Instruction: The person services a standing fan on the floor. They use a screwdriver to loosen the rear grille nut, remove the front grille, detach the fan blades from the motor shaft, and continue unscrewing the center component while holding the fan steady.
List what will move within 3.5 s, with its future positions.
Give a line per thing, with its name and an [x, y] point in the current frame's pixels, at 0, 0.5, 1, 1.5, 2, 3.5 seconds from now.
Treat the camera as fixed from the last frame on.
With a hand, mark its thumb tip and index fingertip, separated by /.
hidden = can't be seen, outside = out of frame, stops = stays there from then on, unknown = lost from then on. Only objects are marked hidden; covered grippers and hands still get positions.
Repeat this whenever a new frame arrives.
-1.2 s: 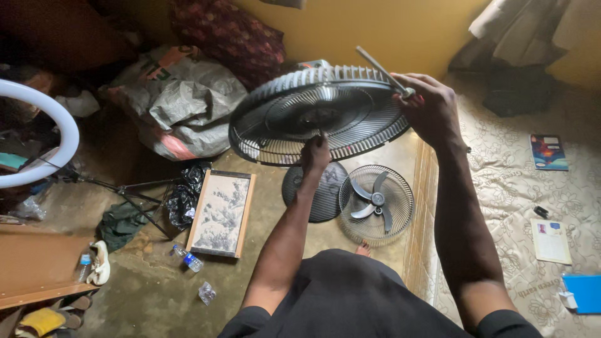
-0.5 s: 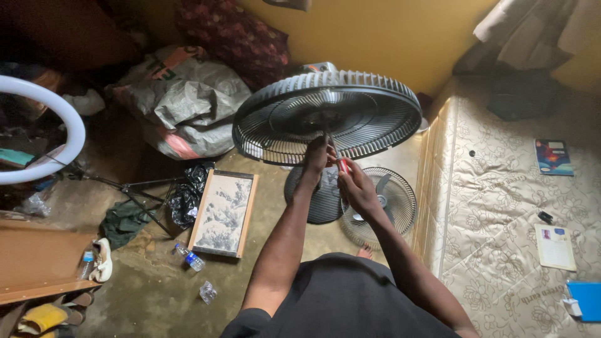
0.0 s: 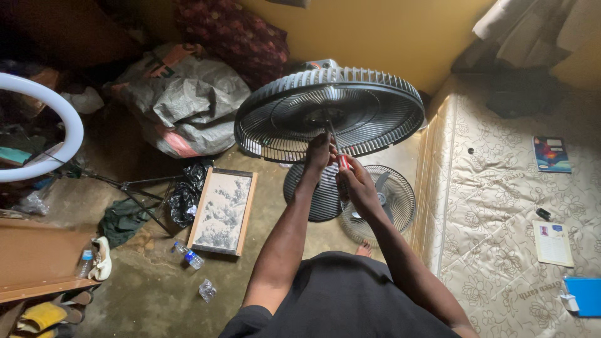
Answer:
right hand: [344, 168]/[337, 155] [344, 169]/[335, 157] [343, 167]/[334, 156] [338, 168]/[333, 157] [340, 168]/[334, 156] [347, 156]/[338, 148]

